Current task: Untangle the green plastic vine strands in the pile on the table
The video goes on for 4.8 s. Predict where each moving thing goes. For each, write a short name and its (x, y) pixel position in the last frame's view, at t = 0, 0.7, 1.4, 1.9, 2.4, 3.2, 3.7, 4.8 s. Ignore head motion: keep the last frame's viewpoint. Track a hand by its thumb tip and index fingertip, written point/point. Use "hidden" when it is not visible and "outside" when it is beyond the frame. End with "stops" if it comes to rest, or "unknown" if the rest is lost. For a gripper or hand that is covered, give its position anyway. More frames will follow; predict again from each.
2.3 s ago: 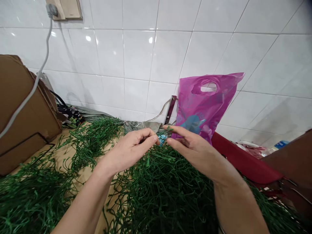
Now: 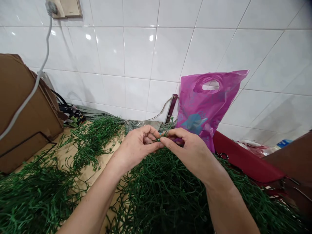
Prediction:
green plastic vine sprig: (161, 136) (161, 129) (159, 131) (157, 130) (159, 130) (170, 134) (159, 120) (169, 136)
left hand: (164, 145)/(159, 140) (158, 132)/(156, 133) (156, 130)/(155, 130) (150, 127)/(153, 126) (157, 131)/(159, 132) (166, 133)/(168, 136) (157, 125)/(157, 127) (168, 138)/(162, 145)
right hand: (163, 137)/(165, 139) (167, 130)/(167, 135) (161, 137)/(160, 140) (161, 136)/(160, 140) (165, 134)/(161, 131) (175, 132)/(173, 133) (209, 130)/(209, 129) (212, 125)/(211, 127)

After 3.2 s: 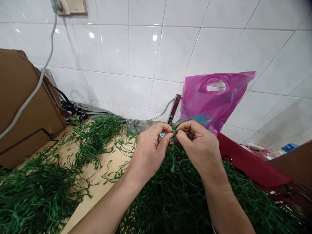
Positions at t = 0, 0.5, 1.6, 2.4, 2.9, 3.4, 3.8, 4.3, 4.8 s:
green plastic vine sprig: (175, 135) (164, 120) (174, 136) (164, 131) (165, 132) (172, 137) (179, 143) (163, 133) (169, 139)
left hand: (171, 134)/(172, 136) (162, 125)/(162, 127) (173, 139)/(167, 146) (170, 132)/(168, 137) (170, 134)/(167, 142) (173, 139)/(162, 153) (184, 143)/(179, 159) (172, 135)/(168, 142) (173, 142)/(169, 145)
right hand: (179, 133)/(177, 134) (215, 132)/(214, 130) (218, 127)/(217, 128) (170, 138)/(163, 134) (179, 134)/(173, 137) (178, 137)/(178, 145) (221, 129)/(216, 137) (183, 135)/(180, 133) (178, 140)/(172, 141)

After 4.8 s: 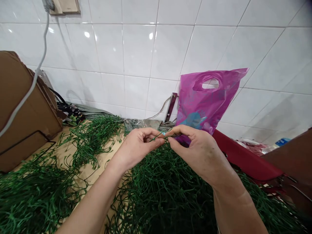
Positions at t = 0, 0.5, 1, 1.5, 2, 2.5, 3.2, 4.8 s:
green plastic vine sprig: (163, 136) (166, 135) (174, 141) (164, 131) (162, 131) (136, 129) (153, 130) (149, 126)
left hand: (167, 140)/(164, 143) (168, 139)/(161, 146) (172, 140)/(168, 144) (169, 134)/(165, 140) (168, 138)/(163, 143) (144, 125)/(141, 130) (165, 128)/(158, 136) (160, 124)/(154, 128)
right hand: (172, 138)/(167, 138) (172, 135)/(168, 134) (203, 128)/(204, 128) (172, 135)/(166, 133) (174, 133)/(167, 137) (151, 176)/(151, 186) (165, 135)/(162, 118) (155, 130)/(151, 144)

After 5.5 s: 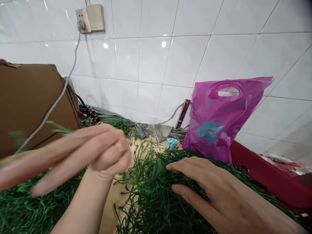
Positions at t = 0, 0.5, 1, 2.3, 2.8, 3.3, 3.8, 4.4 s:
green plastic vine sprig: (165, 130) (165, 128) (173, 130) (173, 128) (175, 136) (174, 138) (179, 145) (179, 135)
right hand: (173, 185)/(167, 173) (172, 148)/(169, 149) (168, 141)/(165, 147) (195, 131)/(187, 129) (182, 141)/(178, 141) (178, 141)/(175, 143) (184, 150)/(181, 151) (208, 144)/(203, 144)

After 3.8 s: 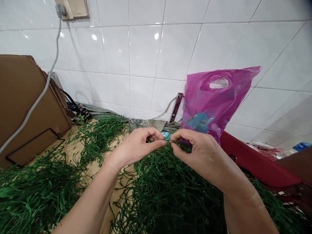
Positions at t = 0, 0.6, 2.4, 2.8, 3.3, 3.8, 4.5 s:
green plastic vine sprig: (170, 138) (169, 128) (160, 128) (166, 128) (131, 217) (126, 213) (125, 213)
left hand: (166, 142)/(162, 146) (166, 132)/(161, 135) (159, 129)/(157, 132) (165, 134)/(164, 134) (123, 223)/(129, 220) (123, 224)/outside (126, 219)/(128, 233)
right hand: (175, 142)/(172, 144) (198, 135)/(193, 136) (208, 161)/(209, 145) (179, 133)/(175, 134) (136, 224)/(131, 208) (131, 217)/(123, 218) (130, 213)/(133, 233)

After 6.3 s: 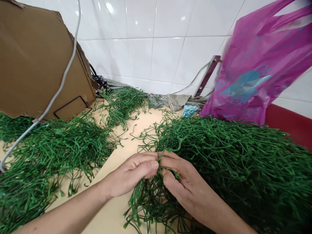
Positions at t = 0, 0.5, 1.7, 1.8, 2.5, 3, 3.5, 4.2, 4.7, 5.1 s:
green plastic vine sprig: (159, 165) (126, 157) (145, 170) (139, 167) (111, 130) (137, 153) (143, 150) (148, 151) (149, 155) (145, 159)
left hand: (162, 162)/(144, 178) (136, 130)/(127, 144) (152, 156)/(140, 171) (147, 144)/(139, 164) (112, 124)/(116, 125) (143, 142)/(144, 140) (149, 147)/(142, 145) (153, 153)/(146, 152) (151, 146)/(149, 152) (151, 151)/(145, 152)
right hand: (163, 170)/(160, 185) (164, 176)/(161, 192) (165, 178)/(176, 201) (168, 171)/(163, 184) (136, 188)/(134, 169) (151, 155)/(144, 145) (152, 143)/(150, 144) (156, 145)/(153, 153) (153, 153)/(154, 156) (148, 155)/(149, 161)

